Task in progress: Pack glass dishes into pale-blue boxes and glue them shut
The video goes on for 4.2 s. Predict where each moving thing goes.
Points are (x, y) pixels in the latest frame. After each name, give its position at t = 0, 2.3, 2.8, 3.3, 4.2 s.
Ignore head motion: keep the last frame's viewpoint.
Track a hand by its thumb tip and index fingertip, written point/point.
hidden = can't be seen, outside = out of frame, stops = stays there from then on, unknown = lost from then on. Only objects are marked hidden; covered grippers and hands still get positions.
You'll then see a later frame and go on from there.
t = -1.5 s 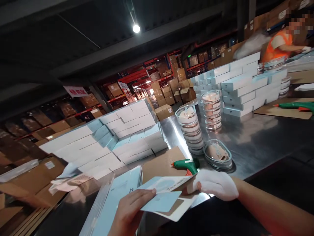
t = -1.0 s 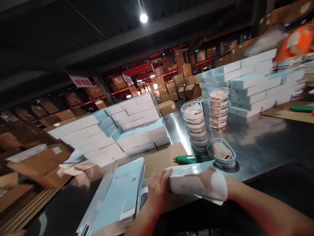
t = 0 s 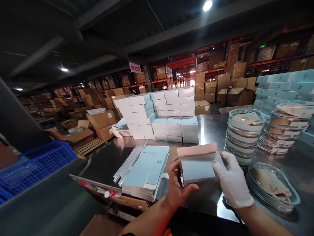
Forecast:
pale-blue box: (198, 169) hidden (204, 199) (187, 148) (206, 185)
glass dish: (271, 186) (271, 186) (271, 186) (265, 182) (205, 177)
right hand: (211, 157)/(213, 151) (215, 162)/(215, 152) (220, 193)/(213, 183) (248, 186)/(252, 175) (241, 176)/(236, 161)

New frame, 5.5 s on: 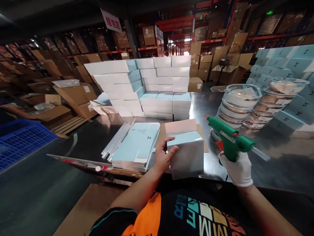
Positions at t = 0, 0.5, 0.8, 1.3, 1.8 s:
pale-blue box: (185, 152) (193, 151) (188, 153) (192, 155) (186, 155)
green glue gun: (231, 138) (205, 152) (218, 141) (214, 166) (214, 166)
left hand: (177, 146)/(174, 140) (192, 153)/(185, 145) (182, 145)/(177, 139) (184, 147)/(182, 141) (183, 154)/(185, 148)
right hand: (219, 151)/(224, 141) (203, 157)/(206, 162) (212, 141)/(208, 149) (202, 137)/(199, 130) (200, 154)/(195, 150)

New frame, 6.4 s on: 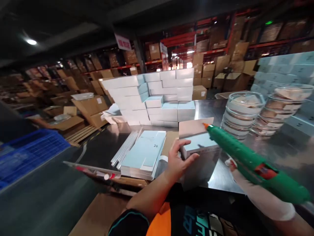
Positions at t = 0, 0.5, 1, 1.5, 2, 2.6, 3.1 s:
pale-blue box: (199, 156) (204, 164) (205, 169) (207, 172) (201, 145) (187, 134) hidden
glass dish: (245, 104) (245, 104) (245, 104) (245, 104) (245, 104) (260, 84) hidden
left hand: (198, 153)/(189, 143) (200, 155)/(190, 145) (191, 147)/(187, 142) (192, 157)/(191, 151) (187, 149)/(180, 128) (179, 150)/(165, 138) unknown

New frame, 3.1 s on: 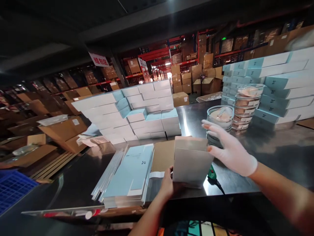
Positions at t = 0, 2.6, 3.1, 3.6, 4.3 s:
pale-blue box: hidden (183, 168) (181, 170) (188, 167) (162, 113)

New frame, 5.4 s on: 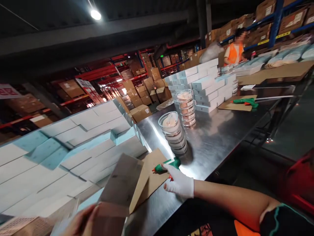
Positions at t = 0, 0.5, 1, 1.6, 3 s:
pale-blue box: hidden hidden (137, 194) (145, 198) (143, 181)
right hand: (162, 188)/(160, 167) (147, 186)/(147, 164) unknown

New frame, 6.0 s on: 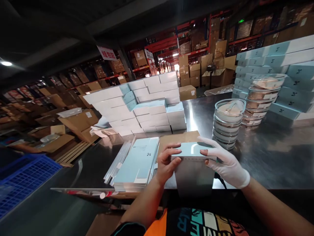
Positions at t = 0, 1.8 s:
pale-blue box: (193, 167) (191, 158)
right hand: (205, 159)/(200, 152) (202, 146)/(201, 143)

